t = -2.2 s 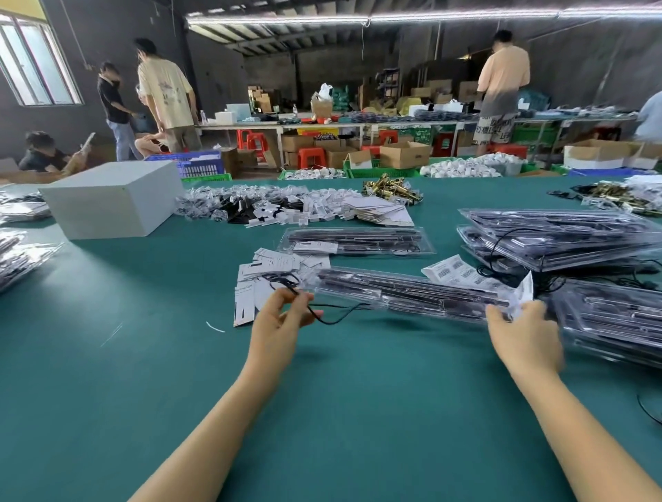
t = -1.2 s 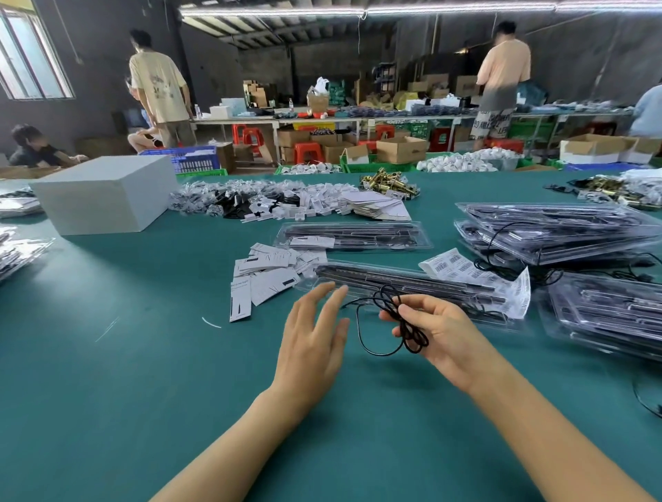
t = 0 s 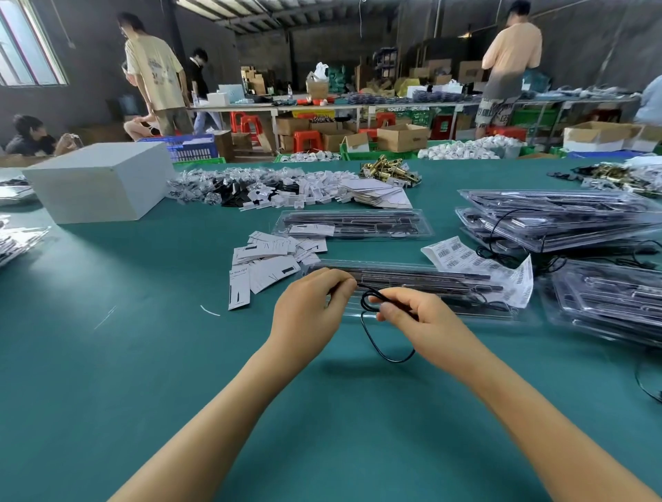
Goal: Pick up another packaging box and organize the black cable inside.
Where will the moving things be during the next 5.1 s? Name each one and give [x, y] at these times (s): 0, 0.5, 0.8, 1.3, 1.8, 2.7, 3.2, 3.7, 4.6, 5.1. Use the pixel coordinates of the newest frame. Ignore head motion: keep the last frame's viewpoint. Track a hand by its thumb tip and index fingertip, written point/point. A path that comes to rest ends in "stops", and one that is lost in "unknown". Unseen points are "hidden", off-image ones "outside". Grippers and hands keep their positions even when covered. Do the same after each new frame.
black USB cable: [383, 314] [379, 316] [388, 318] [390, 309] [394, 306] [407, 295] [401, 306] stops
left hand: [350, 278]/[354, 283] [353, 283]/[358, 295] [359, 280]/[366, 284] [362, 285]/[372, 280] [381, 300]/[391, 277] [380, 314]/[385, 305] [358, 302]/[357, 305] [378, 312]/[386, 297] [386, 312]/[392, 297] [405, 328]/[401, 298]
right hand: [377, 304]/[364, 301] [382, 317]/[394, 313] [376, 310]/[373, 312] [389, 286]/[374, 283] [391, 284]/[375, 278] [422, 268]/[407, 268] [411, 274]/[397, 281] [402, 282]/[390, 291] [398, 282]/[403, 291] [397, 286]/[394, 296]

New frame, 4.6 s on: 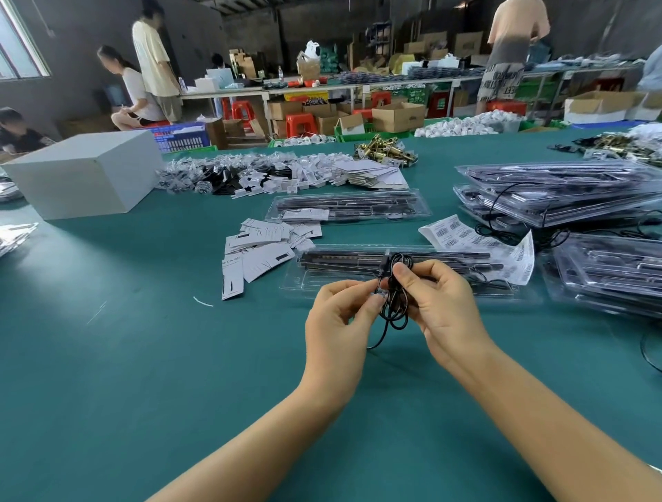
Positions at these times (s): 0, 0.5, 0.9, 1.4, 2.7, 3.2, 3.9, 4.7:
black USB cable: [395, 295] [397, 292] [387, 290] [396, 286] [415, 323] [408, 335] [417, 333] [411, 337]
left hand: [381, 295]/[387, 279] [401, 310]/[397, 280] [386, 310]/[397, 282] [377, 298]/[389, 266] [387, 314]/[390, 311] [383, 320]/[396, 309] [347, 292]/[355, 284] [393, 335]/[403, 323]
right hand: [393, 263]/[399, 272] [392, 268]/[390, 278] [383, 277]/[368, 290] [388, 269]/[374, 272] [389, 305]/[390, 323] [379, 320]/[374, 335] [390, 324]/[384, 330] [382, 319]/[369, 334]

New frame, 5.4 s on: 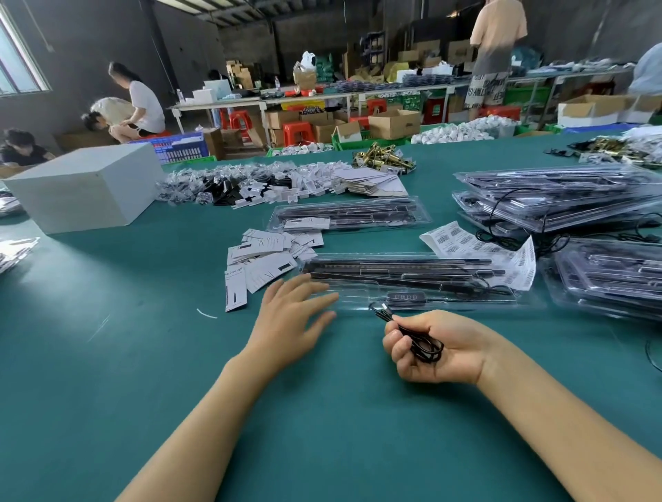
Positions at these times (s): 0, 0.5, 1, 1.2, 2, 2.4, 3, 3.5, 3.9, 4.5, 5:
clear plastic packaging box: [412, 279] [380, 271] [369, 289] [369, 288] [369, 292] [373, 290] [378, 296] stops
black USB cable: [417, 340] [413, 329] [433, 320] [433, 319] [434, 320] [433, 322] [411, 326] [381, 334] [369, 335] [361, 331] [361, 334]
left hand: [331, 309]/[337, 291] [307, 358]/[306, 346] [340, 374]/[333, 377] [353, 345]/[338, 344] [343, 356]/[333, 340] [298, 359]/[317, 349] [327, 300]/[329, 324] [328, 299]/[329, 324] [330, 301]/[331, 328] [328, 302]/[330, 325] [327, 300]/[330, 322]
right hand: [387, 320]/[391, 328] [389, 301]/[388, 317] [412, 287]/[420, 308] [414, 287]/[421, 307] [421, 290]/[419, 309] [414, 286]/[419, 308] [399, 297]/[391, 330] [386, 314]/[393, 327] [375, 323]/[387, 327] [383, 313]/[382, 323] [374, 312]/[397, 309]

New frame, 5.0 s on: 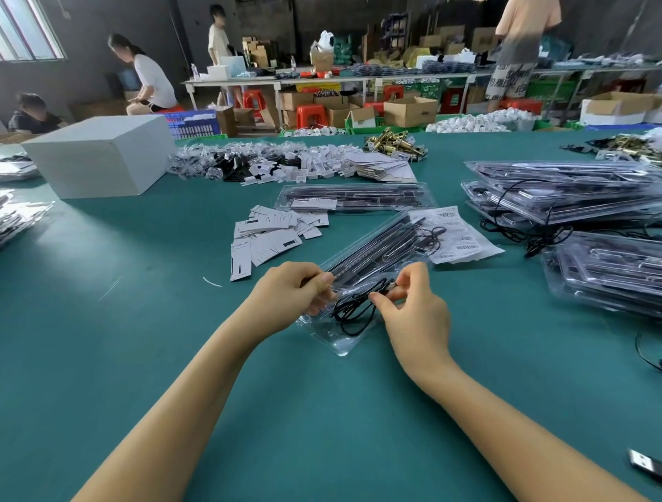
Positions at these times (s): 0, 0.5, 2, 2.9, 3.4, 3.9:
black USB cable: [359, 308] [351, 311] [350, 318] stops
white label card: [241, 260] [241, 260] [241, 260] [241, 260] [245, 252] [336, 354]
left hand: [328, 274]/[329, 295] [324, 270]/[326, 292] [319, 265]/[324, 290] [305, 264]/[311, 281] [230, 274]/[234, 279] [285, 342]/[303, 347]
right hand: [372, 289]/[395, 287] [387, 311]/[356, 291] [388, 330]/[375, 325] [366, 303]/[341, 297] [376, 302]/[342, 295] [380, 302]/[343, 295]

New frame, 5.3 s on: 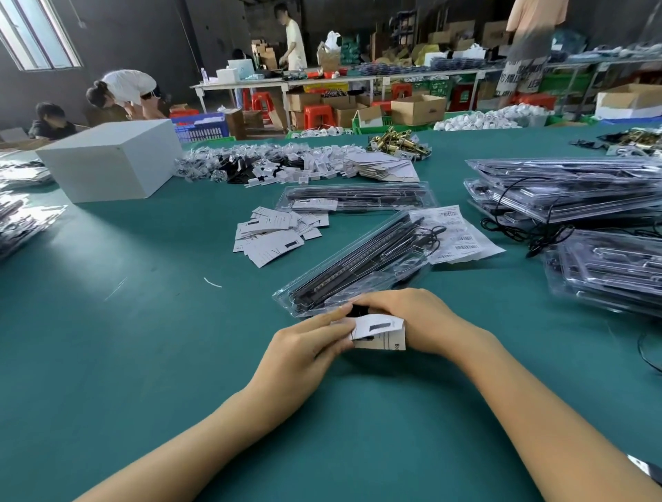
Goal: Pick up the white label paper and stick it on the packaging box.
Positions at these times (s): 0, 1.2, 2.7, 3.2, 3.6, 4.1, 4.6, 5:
white label card: [378, 331] [372, 310] [358, 300] [357, 300] [352, 301] [358, 302] [350, 303] [350, 301]
left hand: [350, 341]/[356, 325] [356, 328]/[337, 334] [339, 319]/[327, 343] [342, 321]/[329, 342] [346, 326]/[332, 334] [343, 325]/[332, 327] [334, 345]/[321, 334] [341, 358]/[325, 337]
right hand: [365, 319]/[345, 297] [404, 290]/[397, 287] [381, 308]/[382, 294] [369, 299]/[376, 300] [368, 297]/[374, 315] [374, 289]/[384, 291] [378, 282]/[391, 297] [359, 292]/[385, 302]

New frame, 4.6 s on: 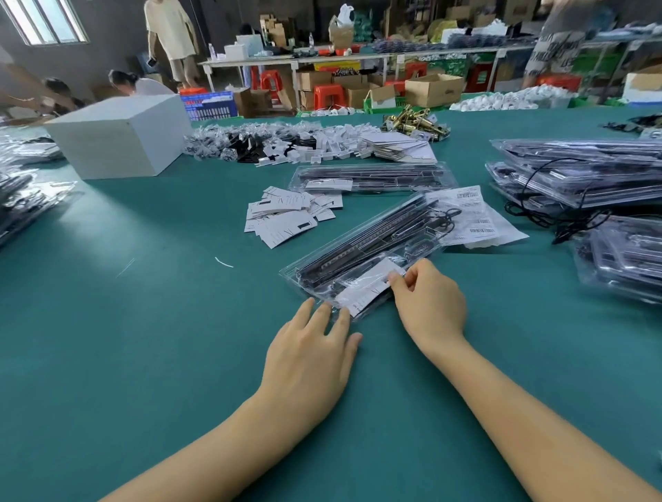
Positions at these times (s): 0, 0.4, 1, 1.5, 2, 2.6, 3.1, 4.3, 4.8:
clear plastic packaging box: [368, 252] [368, 252] [364, 255] [363, 254] [366, 254] [363, 253] [358, 248] [446, 186] [447, 191]
black USB cable: hidden hidden [358, 292] [354, 291] [355, 291] [351, 289] [346, 286] [397, 246] [390, 241]
white label card: [369, 287] [371, 284] [367, 281] [368, 281] [371, 280] [366, 278] [360, 275] [415, 254] [409, 250]
left hand: [351, 329]/[336, 318] [358, 343]/[341, 321] [322, 284]/[312, 277] [326, 292]/[311, 280] [335, 294]/[317, 288] [331, 292]/[314, 285] [321, 299]/[294, 285] [371, 282]/[364, 276] [363, 273]/[357, 268]
right hand: [397, 266]/[411, 282] [377, 276]/[404, 287] [386, 284]/[394, 279] [390, 288]/[400, 279] [391, 276]/[397, 280] [388, 290]/[390, 306] [374, 285]/[379, 307] [420, 252]/[418, 243] [420, 247]/[416, 247]

